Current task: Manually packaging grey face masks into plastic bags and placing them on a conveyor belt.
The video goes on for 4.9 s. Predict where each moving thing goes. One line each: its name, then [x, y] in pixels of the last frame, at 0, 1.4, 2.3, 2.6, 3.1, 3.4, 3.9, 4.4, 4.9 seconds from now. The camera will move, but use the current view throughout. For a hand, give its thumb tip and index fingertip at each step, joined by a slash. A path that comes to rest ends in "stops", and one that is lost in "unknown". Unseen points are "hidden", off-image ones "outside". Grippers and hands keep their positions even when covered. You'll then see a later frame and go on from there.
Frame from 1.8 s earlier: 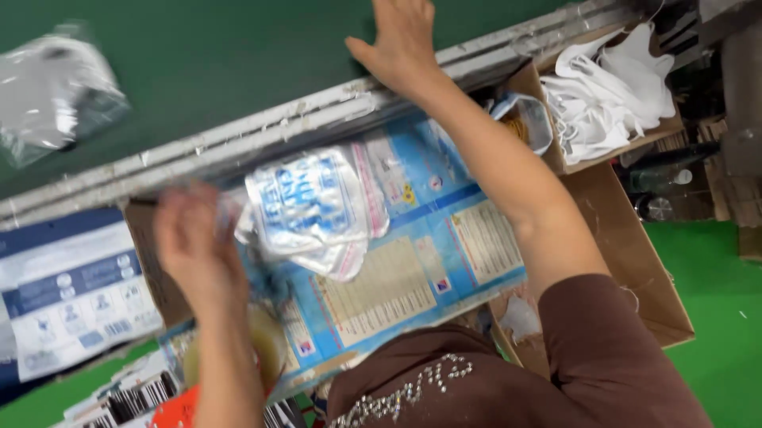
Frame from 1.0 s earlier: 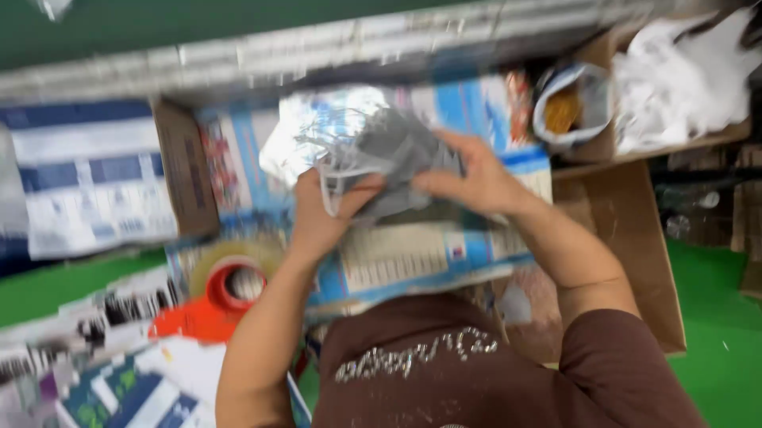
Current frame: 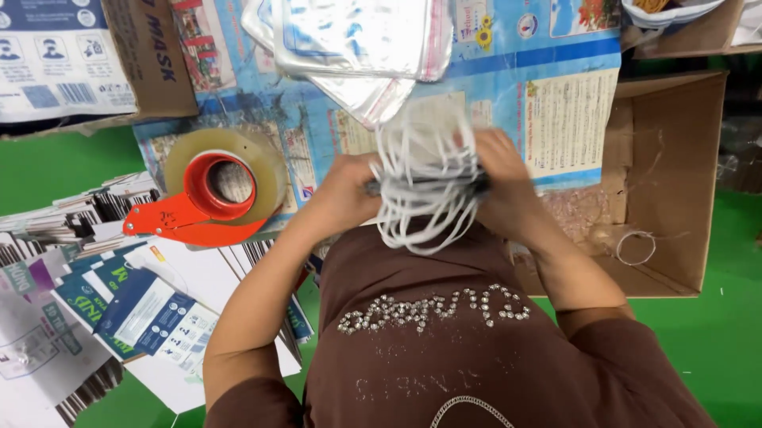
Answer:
stack of grey face masks: [429, 184] [471, 3] [458, 113] [452, 65] [462, 112] [458, 168] [423, 168] [432, 151] [436, 174]
clear plastic bag: hidden outside [317, 22] [334, 14] [361, 104] [390, 195] [419, 181] [436, 135] [434, 154]
left hand: [406, 201]/[412, 167] outside [355, 80]/[353, 65] [356, 54]/[354, 47] [405, 153]/[401, 130] [423, 185]/[406, 148] [436, 202]/[428, 161] [407, 138]/[404, 139] [418, 160]/[414, 107]
right hand: [443, 185]/[452, 141] [441, 44]/[450, 16] [450, 135]/[457, 88] [447, 96]/[448, 66] [447, 133]/[462, 99] [437, 185]/[448, 139] [441, 191]/[429, 171] [447, 140]/[513, 30] [503, 103]/[535, 75]

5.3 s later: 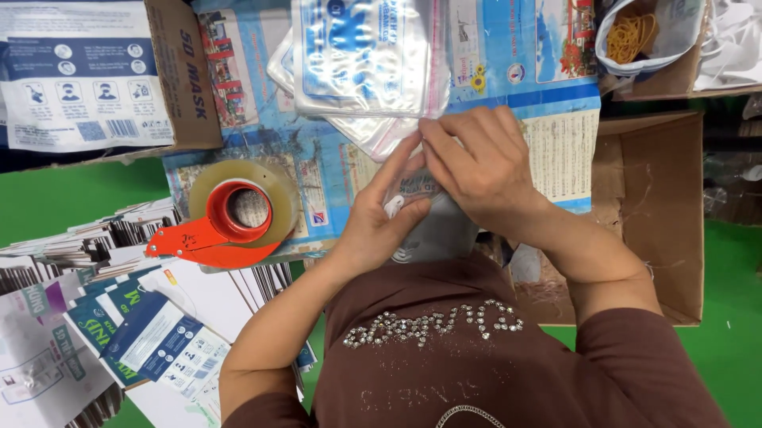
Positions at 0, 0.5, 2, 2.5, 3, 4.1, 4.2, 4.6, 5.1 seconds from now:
stack of grey face masks: [435, 224] [439, 199] [467, 192] outside outside hidden hidden hidden hidden
clear plastic bag: [431, 204] [441, 181] [467, 190] outside outside hidden hidden hidden hidden
stack of grey face masks: hidden hidden hidden hidden outside [431, 179] [434, 187] [413, 217] [431, 237]
left hand: [429, 204]/[415, 135] [412, 186]/[417, 147] [397, 185]/[394, 171] [348, 79]/[340, 48] [332, 167]/[336, 154] [362, 234]/[390, 172] [387, 244]/[402, 197] [402, 217]/[411, 189] [418, 233]/[440, 213]
right hand: [429, 148]/[426, 120] outside [518, 134]/[529, 113] outside outside [437, 234]/[450, 164] [437, 224]/[450, 177] [420, 206]/[418, 177] [424, 208]/[410, 168]

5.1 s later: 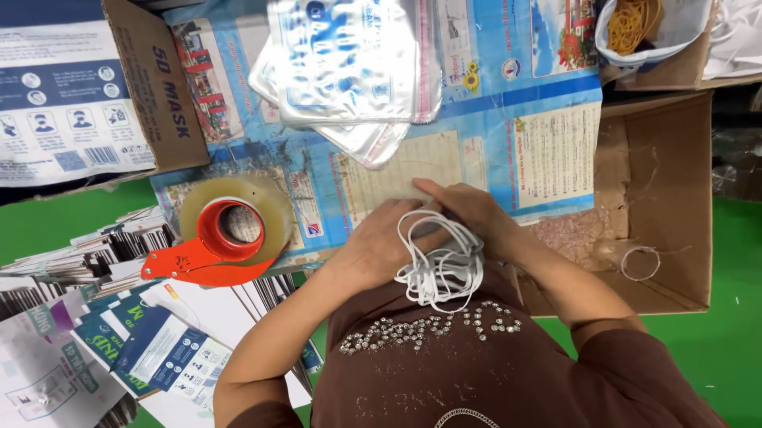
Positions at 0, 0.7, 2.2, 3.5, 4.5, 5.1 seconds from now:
stack of grey face masks: [443, 250] [459, 73] [431, 208] [475, 232] [470, 271] [493, 181]
clear plastic bag: hidden [334, 66] [441, 187] [475, 209] [465, 268] [488, 179]
left hand: [430, 248]/[452, 229] [382, 62]/[380, 56] [416, 184]/[404, 180] [421, 192]/[439, 165] [374, 233]/[388, 241] [340, 133]/[320, 137]
right hand: [435, 218]/[420, 176] [438, 110]/[451, 70] [567, 125]/[600, 104] [629, 224]/[628, 236] [514, 217]/[502, 219] [519, 110]/[515, 85]

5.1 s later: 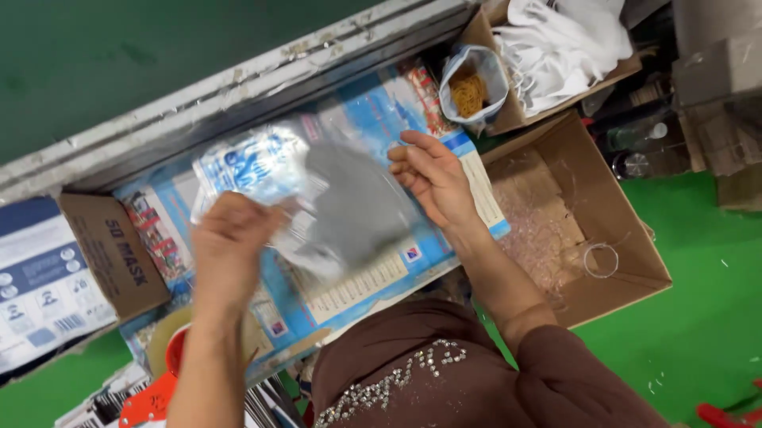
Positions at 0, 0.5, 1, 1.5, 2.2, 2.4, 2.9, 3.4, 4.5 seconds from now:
stack of grey face masks: [348, 208] outside outside outside outside outside outside outside hidden
clear plastic bag: [345, 208] outside outside outside outside outside outside outside hidden
stack of grey face masks: hidden hidden hidden outside outside outside outside [275, 71] [345, 275]
left hand: [274, 213]/[258, 220] [318, 140]/[320, 123] [437, 365]/[440, 347] [411, 249]/[402, 250] [410, 245]/[404, 246] [407, 243]/[401, 243] [404, 240]/[398, 241] [328, 225]/[291, 175] [262, 264]/[346, 250]
right hand: [414, 158]/[405, 142] [400, 173]/[394, 164] outside outside outside outside outside [362, 83]/[371, 75] [406, 263]/[376, 227]

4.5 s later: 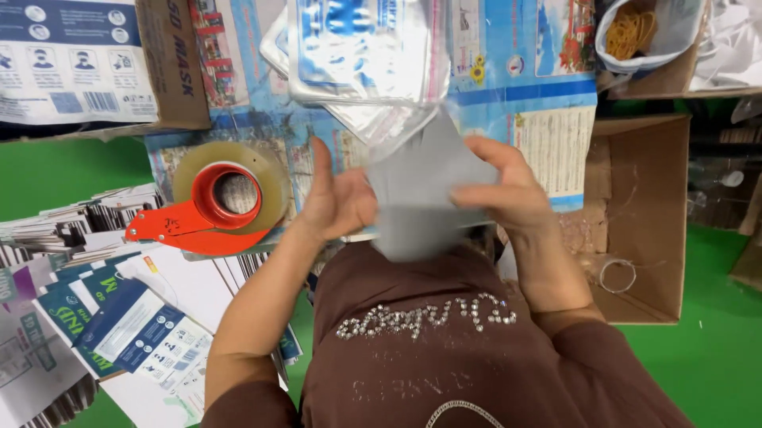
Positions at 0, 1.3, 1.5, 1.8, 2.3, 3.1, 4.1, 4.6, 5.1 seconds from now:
stack of grey face masks: [426, 184] [447, 212] [484, 133] [493, 20] [492, 79] [435, 183] [423, 183] [427, 211] [420, 195]
clear plastic bag: hidden [360, 33] [360, 33] [348, 40] [368, 65] [421, 199] [432, 169] [427, 193] [422, 176]
left hand: [311, 144]/[403, 165] [431, 218]/[451, 196] [420, 124]/[431, 94] [409, 43]/[403, 30] [408, 121]/[406, 113] [440, 220]/[429, 173] [413, 174]/[405, 163] [425, 184]/[414, 107] [408, 159]/[417, 124]
right hand: [465, 202]/[442, 153] [434, 200]/[429, 147] [462, 128]/[460, 100] [446, 68]/[452, 39] [456, 122]/[446, 101] [436, 219]/[427, 184] [526, 124]/[560, 107] [425, 123]/[425, 95] outside

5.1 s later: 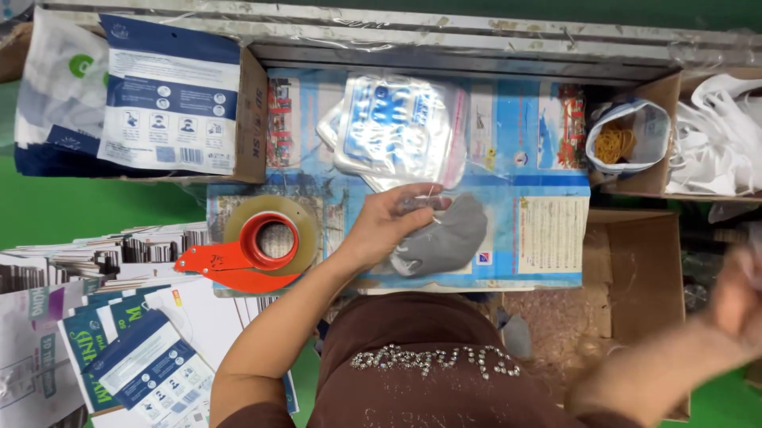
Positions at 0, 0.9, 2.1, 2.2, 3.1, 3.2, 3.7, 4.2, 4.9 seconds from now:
stack of grey face masks: [441, 235] [468, 296] outside outside hidden hidden hidden hidden hidden
clear plastic bag: [441, 226] [467, 292] outside outside hidden hidden hidden hidden hidden
stack of grey face masks: hidden hidden hidden hidden hidden hidden hidden outside [450, 290]
left hand: [429, 213]/[438, 186] [410, 251]/[430, 239] [365, 92]/[334, 31] [410, 139]/[404, 143] [493, 231]/[501, 211] [474, 241]/[482, 225] [469, 236]/[473, 225] [461, 240]/[465, 230] [408, 194]/[394, 147]
right hand: outside [501, 255]/[496, 243] [498, 120]/[502, 108] [518, 53]/[523, 37] outside outside outside outside [472, 191]/[465, 147]

